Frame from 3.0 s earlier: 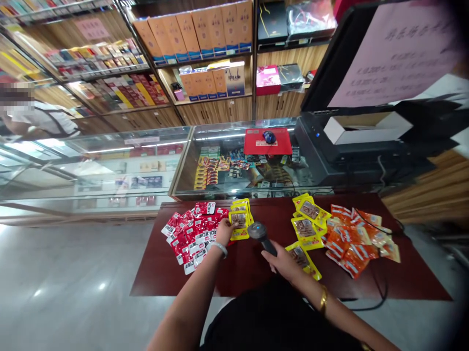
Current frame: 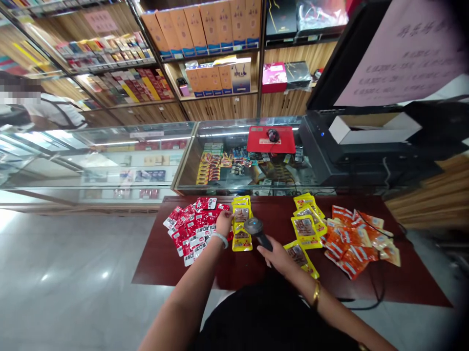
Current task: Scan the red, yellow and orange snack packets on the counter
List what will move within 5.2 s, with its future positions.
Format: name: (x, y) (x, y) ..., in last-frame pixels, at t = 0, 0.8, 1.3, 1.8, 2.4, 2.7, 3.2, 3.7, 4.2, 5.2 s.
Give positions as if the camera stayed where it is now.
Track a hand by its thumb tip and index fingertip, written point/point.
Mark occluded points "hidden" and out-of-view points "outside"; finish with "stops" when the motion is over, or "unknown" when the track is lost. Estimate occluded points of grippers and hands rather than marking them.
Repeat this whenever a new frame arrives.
handheld barcode scanner: (258, 232) (328, 261) (334, 263) (285, 248) (257, 226) (258, 225) (309, 241) (339, 251) (293, 242) (274, 245)
yellow snack packet: (300, 258) (295, 258) (299, 255) (272, 237) (241, 217) stops
yellow snack packet: (306, 230) (306, 230) (306, 230) (306, 230) (306, 230) (306, 230) (306, 230) (288, 235) (269, 239) (243, 252)
left hand: (235, 215)/(232, 215) (302, 266)/(297, 267) (310, 256)/(302, 252) unknown
right hand: (259, 247)/(259, 239) (327, 275)/(323, 272) (337, 279)/(330, 271) (290, 265)/(286, 255) (256, 239)/(257, 232) (260, 239)/(260, 233) (310, 255)/(307, 252) (340, 265)/(334, 261) (297, 259)/(294, 251) (278, 262)/(275, 255)

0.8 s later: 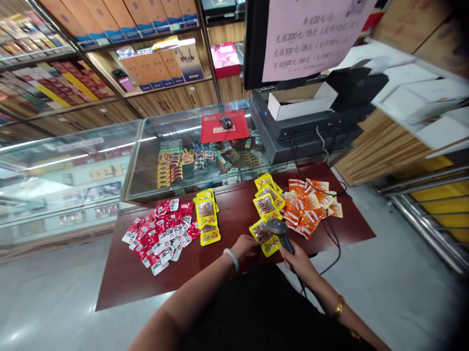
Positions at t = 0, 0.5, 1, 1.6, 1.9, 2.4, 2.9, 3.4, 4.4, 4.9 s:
handheld barcode scanner: (281, 233) (286, 233) (243, 232) (212, 219) (214, 218) (263, 220) (288, 221) (248, 224) (231, 233) (281, 217)
yellow snack packet: (264, 236) (266, 233) (239, 224) (205, 213) stops
yellow snack packet: (266, 206) (266, 206) (266, 206) (266, 206) (266, 206) (266, 206) (250, 216) (233, 227) (211, 246) (209, 242)
left hand: (263, 243)/(260, 245) (269, 232)/(264, 230) unknown
right hand: (278, 246)/(279, 243) (286, 247)/(285, 241) (245, 247)/(245, 238) (211, 232)/(215, 225) (214, 231)/(218, 225) (262, 232)/(263, 230) (287, 234)/(286, 231) (250, 239)/(251, 233) (233, 247)/(234, 241) (280, 230)/(281, 228)

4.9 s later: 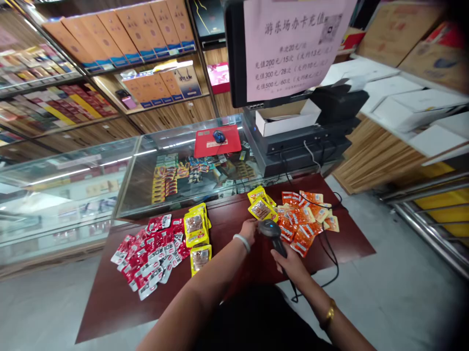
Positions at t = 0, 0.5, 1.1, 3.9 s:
handheld barcode scanner: (273, 235) (271, 233) (226, 247) (232, 255)
yellow snack packet: (262, 212) (256, 217) (217, 247) hidden
left hand: (263, 217)/(262, 220) (253, 219)/(250, 223) (210, 248)/(208, 257) unknown
right hand: (271, 250)/(273, 247) (269, 249)/(271, 244) (225, 265)/(229, 255) (233, 274)/(236, 265)

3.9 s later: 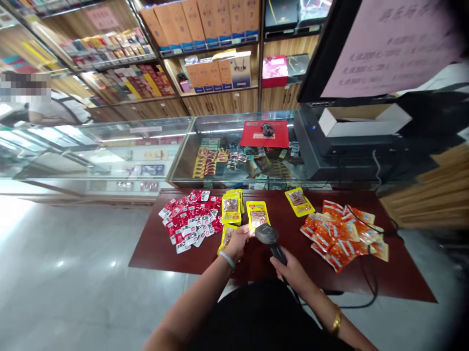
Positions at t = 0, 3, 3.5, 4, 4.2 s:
handheld barcode scanner: (270, 241) (311, 225) (282, 230) (275, 246) (293, 251)
yellow snack packet: (299, 202) hidden hidden (241, 212) (244, 214)
right hand: (271, 257)/(271, 251) (312, 240)/(312, 242) (283, 247)/(283, 245) (272, 262)/(276, 261) (290, 268)/(292, 268)

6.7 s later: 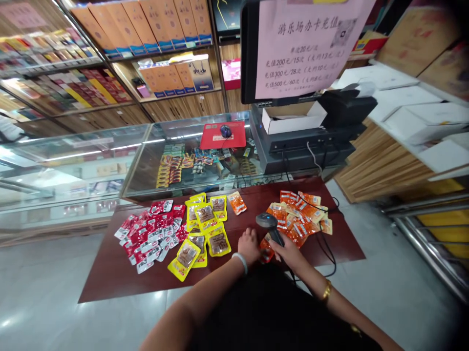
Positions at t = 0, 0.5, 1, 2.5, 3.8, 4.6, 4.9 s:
handheld barcode scanner: (270, 226) (275, 232) (251, 229) (269, 232) (287, 231) (255, 230) (247, 233)
orange snack packet: (265, 251) (256, 242) (240, 229) (235, 222) (235, 222) (235, 222) hidden
left hand: (265, 249)/(257, 236) (255, 243)/(251, 240) (238, 230)/(236, 227) (250, 232)/(249, 227) (264, 218)/(264, 214) (243, 238)/(242, 235) (237, 236)/(237, 235)
right hand: (269, 241)/(270, 240) (274, 247)/(275, 244) (253, 244)/(252, 238) (270, 245)/(270, 240) (285, 243)/(285, 242) (256, 244)/(257, 242) (248, 247)/(249, 245)

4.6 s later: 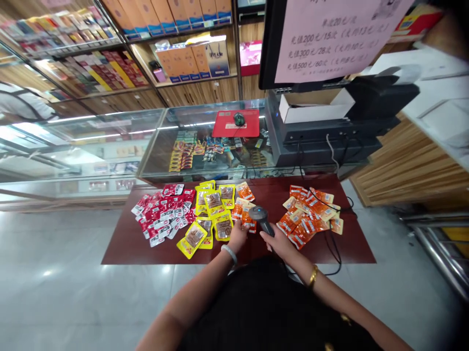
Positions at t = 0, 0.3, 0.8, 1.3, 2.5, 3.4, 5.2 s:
handheld barcode scanner: (261, 218) (253, 221) (284, 229) (304, 232) (273, 224) (305, 232) (312, 230)
orange snack packet: (248, 216) (244, 215) (249, 205) (249, 205) hidden hidden hidden
orange snack packet: hidden hidden hidden hidden (303, 233) (292, 225) (241, 208)
left hand: (248, 225)/(247, 223) (243, 223)/(242, 223) (263, 223)/(260, 216) (283, 226)/(281, 220) (245, 216)/(239, 214) (280, 228)/(279, 230) (295, 218)/(294, 219)
right hand: (261, 232)/(262, 231) (252, 234)/(253, 232) (281, 240)/(281, 237) (303, 244)/(301, 241) (273, 236)/(273, 232) (305, 244)/(303, 241) (312, 243)/(308, 238)

